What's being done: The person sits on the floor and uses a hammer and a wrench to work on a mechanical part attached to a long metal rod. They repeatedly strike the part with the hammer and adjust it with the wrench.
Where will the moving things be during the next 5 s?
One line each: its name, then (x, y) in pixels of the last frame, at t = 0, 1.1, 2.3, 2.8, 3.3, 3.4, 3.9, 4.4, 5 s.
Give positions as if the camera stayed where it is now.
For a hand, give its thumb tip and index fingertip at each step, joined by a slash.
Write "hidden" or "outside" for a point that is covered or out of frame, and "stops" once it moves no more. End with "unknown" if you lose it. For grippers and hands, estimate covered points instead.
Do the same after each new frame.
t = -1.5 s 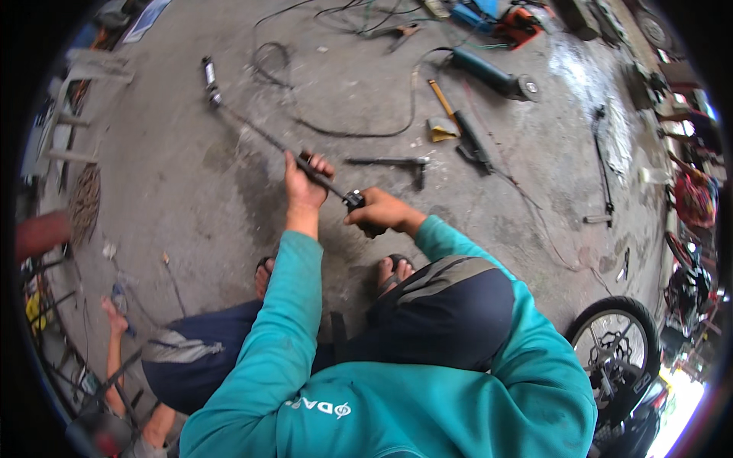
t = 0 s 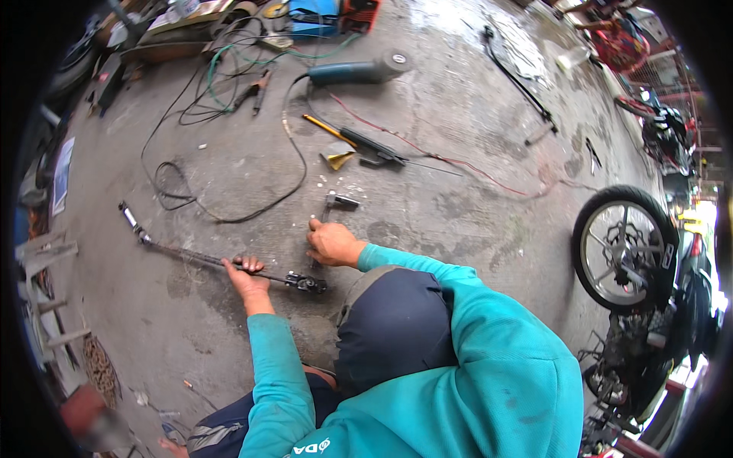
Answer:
long metal steering shaft with universal joints: (212, 260) (211, 259) (190, 214) (157, 222) (161, 221) (161, 219) (162, 219) (162, 220) (177, 218)
ball-peen hammer: hidden (532, 130) (437, 121) (212, 378) (169, 333) (162, 344) (182, 352) (185, 302) (281, 220)
left hand: (220, 259)/(238, 260) (208, 263)/(228, 259) (179, 219)/(188, 213) (157, 226)/(154, 224) (160, 225)/(159, 220) (160, 223)/(158, 220) (161, 221)/(161, 217) (162, 222)/(162, 218) (174, 217)/(181, 211)
right hand: (317, 256)/(321, 243) (530, 139)/(537, 134) (457, 175)/(452, 162) (357, 373)/(369, 338) (284, 299)/(285, 290) (289, 293)/(290, 282) (294, 285)/(297, 275) (281, 272)/(297, 274) (374, 189)/(389, 188)

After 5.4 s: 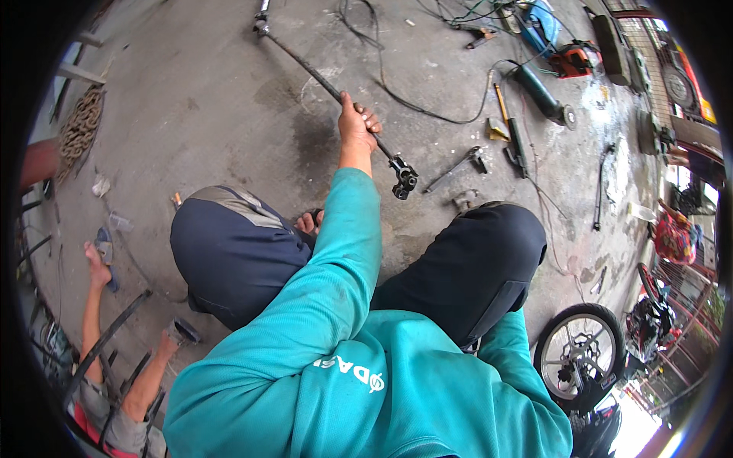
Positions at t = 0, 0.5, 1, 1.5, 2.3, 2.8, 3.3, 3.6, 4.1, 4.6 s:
long metal steering shaft with universal joints: (330, 88) (328, 92) (334, 89) (335, 90) (340, 92) (341, 95) (339, 96) (337, 93) (340, 90) (344, 96)
ratchet wrench with socket: (454, 168) (463, 175) (478, 176) (454, 177) (452, 162) stops
right hand: (484, 221)/(489, 233) (460, 159)/(458, 161) (475, 156)/(465, 160) (436, 155)/(436, 145) (437, 157)/(433, 137) (432, 155)/(440, 143) (426, 156)/(438, 159) (427, 163)/(440, 155) (451, 180)/(451, 165) (446, 175)/(454, 180)

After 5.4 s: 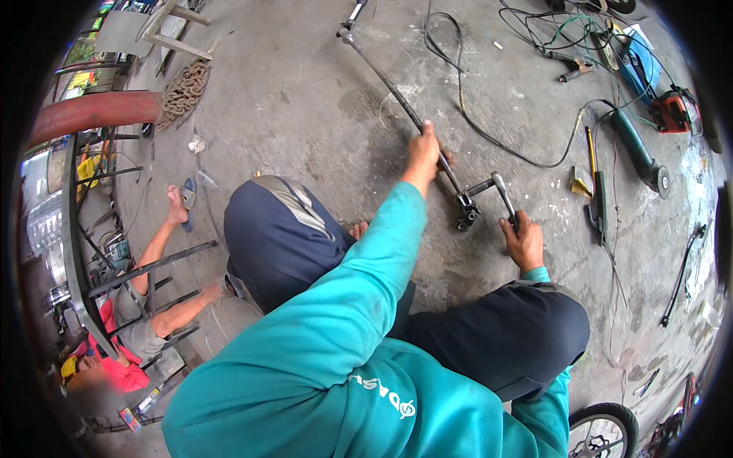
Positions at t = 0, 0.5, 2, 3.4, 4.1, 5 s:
long metal steering shaft with universal joints: (401, 101) (408, 115) (395, 121) (402, 119) (407, 112) (386, 97)
ratchet wrench with socket: (508, 206) (510, 206) (499, 219) (502, 214) (522, 191) (516, 200)
left hand: (434, 120)/(436, 140) (396, 61)/(374, 51) (390, 70)/(375, 58) (390, 69)/(374, 58) (434, 134)/(405, 126) (378, 89)/(399, 88)
right hand: (503, 222)/(513, 222) (506, 220)/(517, 223) (499, 228)/(509, 239) (504, 227)/(510, 221) (525, 207)/(530, 198) (427, 198)/(425, 196)

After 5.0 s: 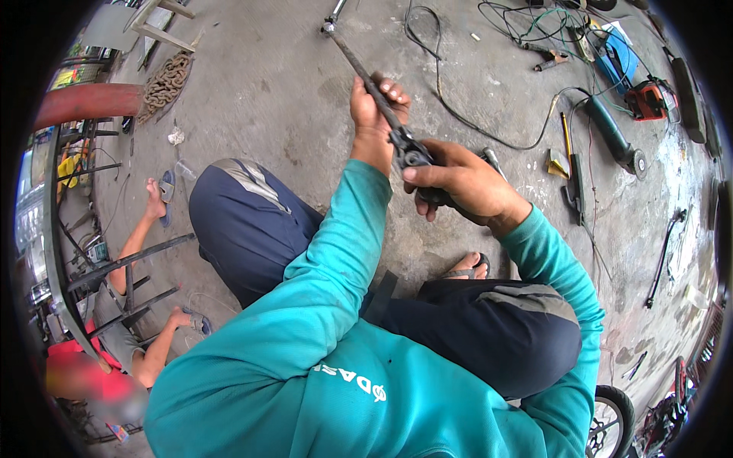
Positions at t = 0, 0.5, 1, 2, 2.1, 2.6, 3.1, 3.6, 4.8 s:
long metal steering shaft with universal joints: (366, 80) (346, 57) (341, 53) (359, 74) (360, 75) (392, 78) (386, 69) (392, 74) (401, 71)
left hand: (358, 77)/(379, 74) (342, 44)/(354, 47) (333, 43)/(366, 33) (349, 74)/(370, 71) (360, 77)/(377, 80) (399, 87)/(412, 96) (389, 71)/(405, 75) (387, 76)/(410, 79) (398, 68)/(413, 73)
right hand: (407, 170)/(405, 170) (354, 90)/(348, 115) (349, 101)/(348, 104) (394, 151)/(395, 160) (399, 169)/(402, 171) (393, 214)/(399, 208) (398, 186)/(410, 189) (404, 199)/(415, 189) (472, 140)/(429, 173)

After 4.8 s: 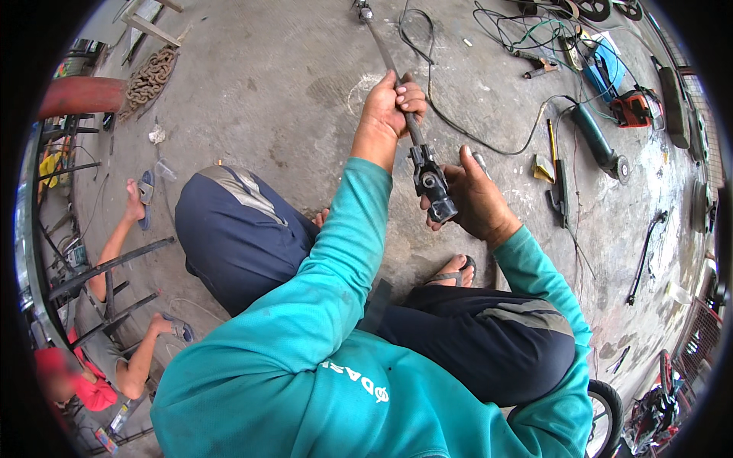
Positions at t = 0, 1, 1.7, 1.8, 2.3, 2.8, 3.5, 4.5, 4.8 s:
long metal steering shaft with universal joints: (393, 73) (385, 46) (385, 49) (386, 50) (390, 54) (392, 55) (395, 84) (398, 92) (397, 92)
ratchet wrench with socket: (482, 166) (482, 166) (482, 166) (482, 166) (482, 166) (486, 174) (488, 179) (475, 201) (475, 202)
left hand: (389, 71)/(406, 76) (385, 40)/(390, 47) (374, 42)/(390, 47) (375, 42)/(392, 46) (376, 48)/(402, 50) (379, 48)/(404, 52) (394, 84)/(410, 94) (400, 102)/(414, 118) (398, 100)/(412, 120)
right hand: (465, 146)/(420, 178) (447, 165)/(434, 168) (440, 170)/(424, 173) (440, 172)/(426, 174) (444, 173)/(430, 175) (476, 148)/(461, 146) (486, 188)/(492, 179) (470, 206)/(472, 190) (465, 208)/(472, 206)

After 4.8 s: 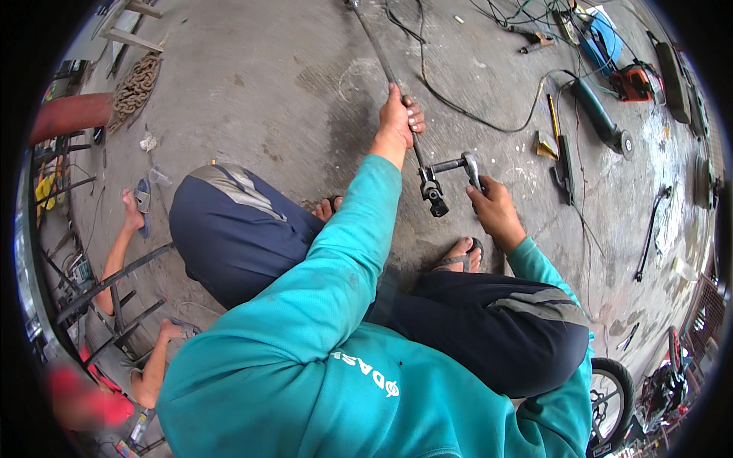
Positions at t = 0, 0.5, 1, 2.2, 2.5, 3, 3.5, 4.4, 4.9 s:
long metal steering shaft with universal joints: (389, 76) (390, 82) (386, 81) (398, 91) (393, 95) (390, 84) (392, 83) (403, 84) (407, 83)
ratchet wrench with socket: (478, 183) (474, 190) (484, 178) (501, 209) (487, 208) (492, 173) (501, 183) stops
left hand: (390, 84)/(407, 103) (387, 88)/(407, 107) (380, 80)/(403, 98) (394, 91)/(417, 112) (389, 95)/(409, 118) (388, 86)/(410, 105) (390, 85)/(412, 98) (416, 105)/(443, 128) (419, 106)/(443, 129)
right hand: (468, 190)/(474, 188) (465, 196)/(472, 191) (474, 184)/(481, 175) (477, 198)/(482, 204) (465, 194)/(480, 196) (477, 165)/(488, 155) (441, 194)/(439, 199) (455, 202)/(454, 184) (458, 205)/(457, 181)

